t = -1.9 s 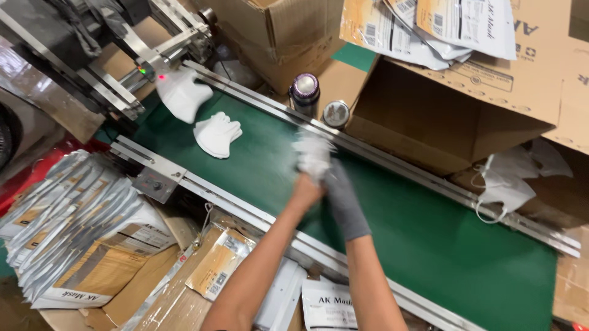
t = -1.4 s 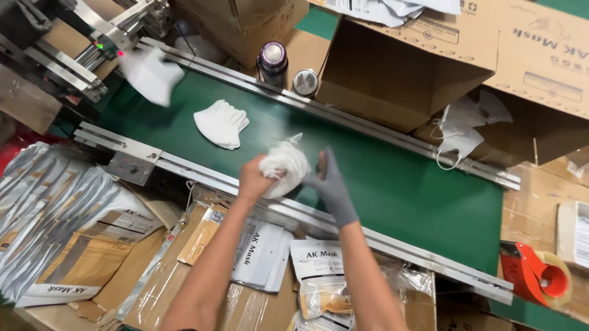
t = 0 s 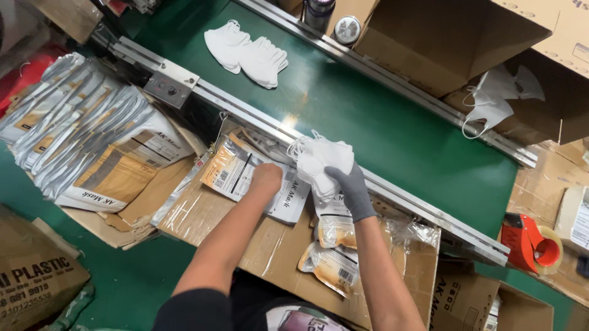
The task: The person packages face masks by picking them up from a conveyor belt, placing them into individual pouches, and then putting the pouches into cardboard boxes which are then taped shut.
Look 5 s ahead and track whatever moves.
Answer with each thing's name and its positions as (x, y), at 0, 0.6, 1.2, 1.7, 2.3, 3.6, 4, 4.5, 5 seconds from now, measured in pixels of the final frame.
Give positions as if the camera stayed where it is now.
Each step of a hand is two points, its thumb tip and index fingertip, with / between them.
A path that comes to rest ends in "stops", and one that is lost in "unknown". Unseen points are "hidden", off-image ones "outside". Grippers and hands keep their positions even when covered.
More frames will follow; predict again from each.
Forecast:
stack of white face masks: (322, 164) (285, 187) (316, 186) hidden hidden hidden hidden hidden hidden
stack of white face masks: (262, 62) (262, 62) (262, 62) (262, 62) (262, 62) (262, 62) (344, 114) (369, 112) (364, 123)
white and orange mask pouch: (250, 180) (247, 189) (331, 145) (327, 190) (326, 215) (329, 242) stops
left hand: (273, 178)/(274, 177) (272, 195)/(271, 189) (319, 181)/(310, 169) (312, 203)/(307, 188) (326, 197)/(317, 197) (289, 174)/(290, 172) (315, 107)/(315, 106) (324, 109)/(320, 105) (278, 85)/(271, 76)
right hand: (328, 169)/(332, 154) (298, 188)/(290, 186) (331, 183)/(329, 173) (315, 199)/(312, 194) (327, 202)/(329, 200) (362, 200)/(379, 196) (343, 116)/(354, 114) (367, 116)/(371, 111) (370, 127)/(374, 121)

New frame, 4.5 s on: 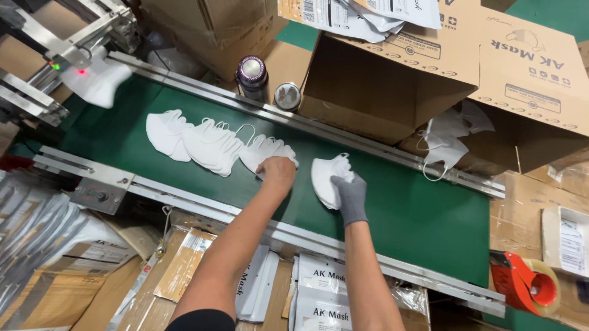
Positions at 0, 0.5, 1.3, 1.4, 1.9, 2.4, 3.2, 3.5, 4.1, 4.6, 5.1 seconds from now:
stack of white face masks: (331, 180) (321, 208) (306, 275) (298, 288) (224, 187) (252, 185) (265, 265) (255, 266) (227, 312) outside hidden
white and orange mask pouch: (198, 271) (198, 271) (198, 271) (198, 271) (198, 271) (198, 271) (207, 278) (203, 264) (192, 291) (248, 245) (269, 325)
left hand: (284, 173)/(279, 168) (226, 160)/(216, 152) (264, 194)/(261, 194) (221, 179)/(204, 163) (243, 196)/(229, 171) (259, 196)/(233, 170) (240, 271)/(240, 269) (240, 260)/(239, 259) (217, 273)/(219, 274) (255, 265)/(258, 243) (273, 294)/(275, 280)
right hand: (331, 177)/(335, 169) (336, 192)/(340, 182) (333, 238)/(344, 227) (327, 247)/(338, 233) (267, 196)/(280, 162) (269, 204)/(279, 173) (289, 242)/(296, 221) (279, 239)/(287, 224) (254, 270)/(262, 257) (289, 258)/(284, 246) (276, 294)/(276, 281)

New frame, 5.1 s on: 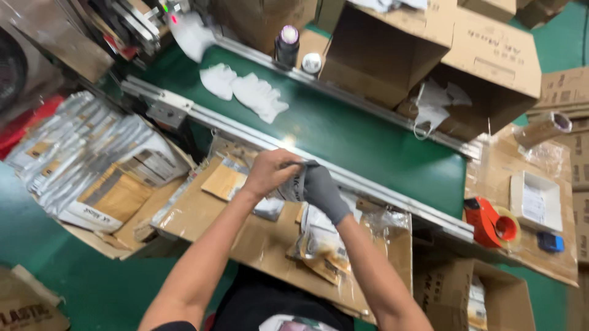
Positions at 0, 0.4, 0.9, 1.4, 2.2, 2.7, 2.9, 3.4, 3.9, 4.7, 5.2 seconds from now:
white and orange mask pouch: (293, 184) (287, 194) (289, 189) (347, 197) (409, 170) (373, 182) (380, 185) (365, 168) (330, 185) (347, 193) (534, 268)
pile of filled mask pouches: (322, 246) (322, 246) (322, 246) (322, 246) (322, 246) (322, 246) (322, 246) (322, 246) (322, 212) (318, 223) (475, 277)
left hand: (296, 168)/(298, 161) (289, 156)/(284, 158) (254, 162)/(254, 166) (326, 234)/(319, 200) (349, 200)/(334, 171) (331, 179)/(332, 178) (336, 187)/(333, 184) (294, 166)/(289, 163) (286, 237)/(286, 187) (313, 234)/(310, 209) (350, 202)/(356, 185)
right hand: (296, 177)/(296, 171) (301, 175)/(301, 173) (302, 234)/(298, 234) (328, 214)/(338, 205) (401, 202)/(395, 197) (340, 193)/(349, 201) (338, 188)/(340, 190) (340, 202)/(342, 193) (313, 231)/(317, 216) (318, 215)/(310, 212) (491, 298)/(489, 282)

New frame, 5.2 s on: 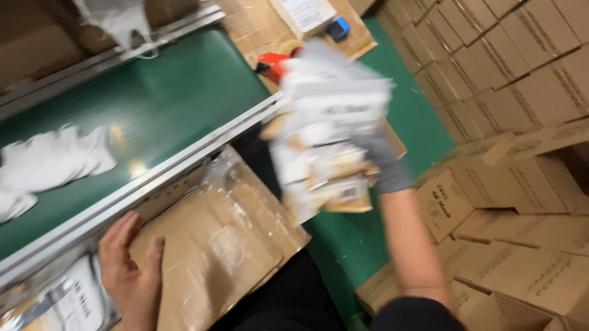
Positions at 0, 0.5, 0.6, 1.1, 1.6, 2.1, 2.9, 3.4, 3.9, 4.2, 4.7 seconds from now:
white and orange mask pouch: (336, 124) (345, 143) (340, 127) (336, 140) (346, 130) (329, 142) (320, 137) (314, 147) (326, 132) (340, 144) hidden
pile of filled mask pouches: (324, 143) (347, 152) (343, 138) (338, 146) (346, 133) (336, 150) (328, 143) (325, 152) (337, 140) (338, 142) (349, 144)
small AK Mask cardboard box: (390, 143) (390, 143) (390, 143) (390, 143) (390, 143) (390, 143) (390, 143) (390, 143) (390, 143) (377, 101) (368, 118)
small printed paper slip: hidden hidden hidden hidden hidden hidden outside (303, 10) (338, 83) (332, 137) hidden
left hand: (157, 241)/(136, 222) (298, 139)/(298, 131) (330, 132)/(334, 116) (329, 158)/(320, 130) (343, 147)/(354, 113) (320, 128)/(316, 123) (308, 1)/(305, 0) (308, 22)/(305, 14) (335, 85)/(333, 78) (316, 122)/(314, 102) (322, 142)/(322, 128)
right hand: (351, 139)/(343, 117) (346, 138)/(342, 131) (330, 137)/(328, 129) (350, 159)/(356, 134) (343, 156)/(353, 132) (320, 161)/(342, 141) (318, 159)/(339, 139) (314, 169)/(335, 147) (321, 156)/(344, 138) (354, 162)/(363, 152) (329, 149)/(337, 137)

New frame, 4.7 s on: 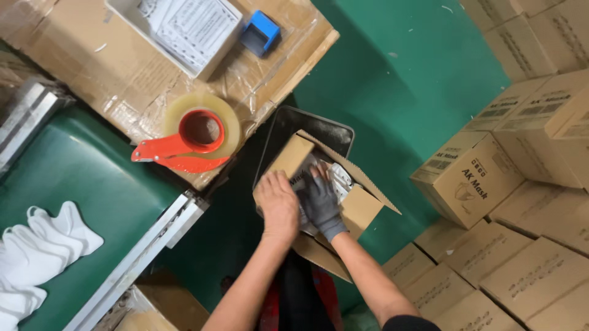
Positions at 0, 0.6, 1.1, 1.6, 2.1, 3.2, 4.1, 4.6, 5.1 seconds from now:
stack of white face masks: (51, 241) (51, 241) (51, 241) (62, 233) outside outside outside outside outside
pile of filled mask pouches: (327, 182) (322, 179) (306, 190) stops
small AK Mask cardboard box: (322, 200) (312, 199) (306, 181) (298, 166) stops
left hand: (288, 197)/(282, 177) (292, 210)/(285, 184) outside (93, 294)/(65, 289) (73, 296)/(49, 290) (35, 304)/(2, 315) (38, 268)/(28, 267) (38, 316)/(20, 317) outside
right hand: (303, 195)/(309, 177) (296, 189)/(294, 170) (248, 172)/(249, 158) (91, 189)/(107, 162) outside outside (5, 268)/(3, 238) (49, 309)/(19, 286) (53, 318)/outside

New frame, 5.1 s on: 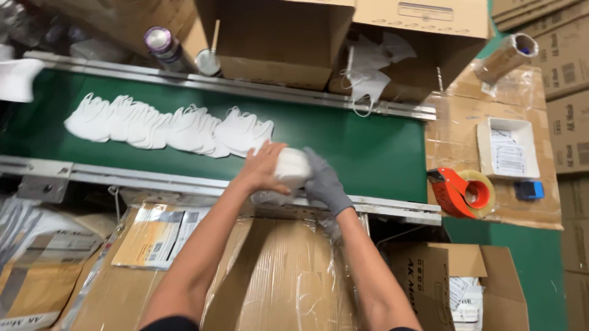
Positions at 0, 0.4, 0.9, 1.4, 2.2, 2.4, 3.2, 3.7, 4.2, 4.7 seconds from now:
stack of white face masks: (291, 168) (293, 171) (246, 236) (207, 235) (249, 315) (240, 304) hidden hidden hidden hidden
stack of white face masks: (244, 132) (244, 132) (244, 132) (244, 132) (244, 132) (244, 132) (244, 132) (244, 132) (327, 142) (297, 112)
white and orange mask pouch: (158, 236) (158, 236) (150, 247) (174, 242) (210, 253) (241, 212) (243, 297) (271, 259) (303, 251) (303, 251)
left hand: (285, 189)/(280, 143) (276, 199)/(260, 175) (200, 240)/(196, 238) (229, 234)/(228, 228) (262, 245)/(255, 243) (244, 240)/(232, 229) (247, 241)/(247, 235) (255, 215)/(253, 218) (296, 169)/(292, 154) (296, 177)/(295, 171)
right hand: (306, 178)/(307, 149) (312, 174)/(320, 151) (283, 215)/(290, 194) (250, 221)/(247, 216) (262, 249)/(265, 226) (273, 237)/(275, 218) (277, 250)/(286, 247) (302, 249)/(306, 248) (329, 142)/(345, 135) (304, 123)/(308, 119)

